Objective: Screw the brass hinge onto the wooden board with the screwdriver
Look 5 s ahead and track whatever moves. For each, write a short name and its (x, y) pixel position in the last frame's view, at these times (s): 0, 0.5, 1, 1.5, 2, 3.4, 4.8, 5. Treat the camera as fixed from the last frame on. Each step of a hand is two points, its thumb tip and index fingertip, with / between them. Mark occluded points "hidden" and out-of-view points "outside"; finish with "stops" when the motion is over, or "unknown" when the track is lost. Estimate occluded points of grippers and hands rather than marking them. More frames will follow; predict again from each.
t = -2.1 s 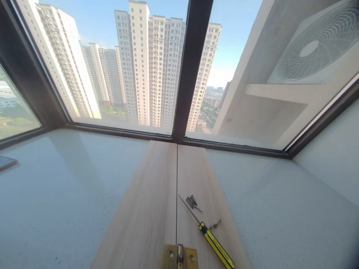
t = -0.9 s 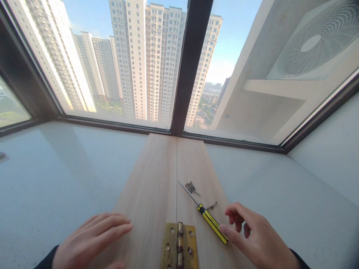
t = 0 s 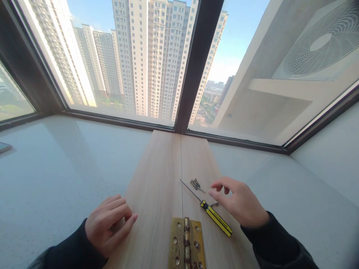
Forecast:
yellow and black screwdriver: (207, 208) (207, 208) (207, 208) (207, 208) (207, 208) (207, 208) (216, 184) (221, 184)
small metal screw: (201, 190) (210, 186) (179, 223) (178, 219) (178, 221) (176, 220) (177, 217) (177, 217)
right hand: (211, 191)/(214, 190) (212, 190)/(215, 192) (186, 219)/(182, 225) (184, 216)/(182, 222) (184, 219)/(182, 227) (183, 217)/(181, 221) (224, 185)/(223, 173) (228, 174)/(226, 167)

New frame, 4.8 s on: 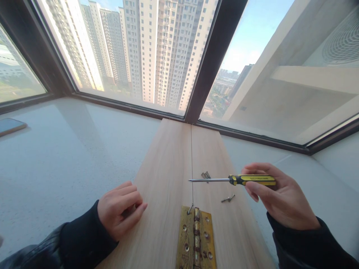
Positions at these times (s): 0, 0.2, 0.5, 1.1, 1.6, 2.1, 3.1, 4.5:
yellow and black screwdriver: (236, 180) (243, 181) (229, 179) (229, 179) (228, 180) (225, 182) (211, 181) (209, 183)
right hand: (247, 181)/(244, 168) (255, 170)/(248, 163) (244, 173)/(239, 164) (244, 175)/(239, 165) (244, 175)/(238, 165) (240, 174)/(237, 154) (222, 177)/(225, 148) (220, 181)/(221, 152)

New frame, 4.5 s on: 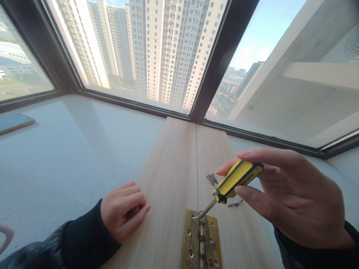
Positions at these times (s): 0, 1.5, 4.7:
yellow and black screwdriver: (225, 190) (222, 190) (230, 243)
small metal screw: (196, 217) (195, 219) (191, 223)
left hand: (146, 203)/(140, 214) (164, 219)/(164, 209) (177, 191)/(179, 193)

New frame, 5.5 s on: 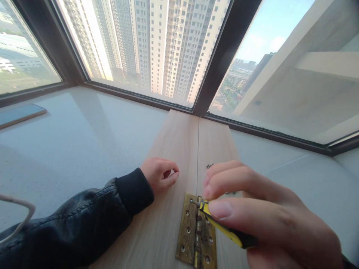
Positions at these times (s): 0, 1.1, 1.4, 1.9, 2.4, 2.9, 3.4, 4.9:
yellow and black screwdriver: (211, 214) (211, 217) (207, 214) (208, 212) (210, 207) (209, 207) (201, 205) hidden

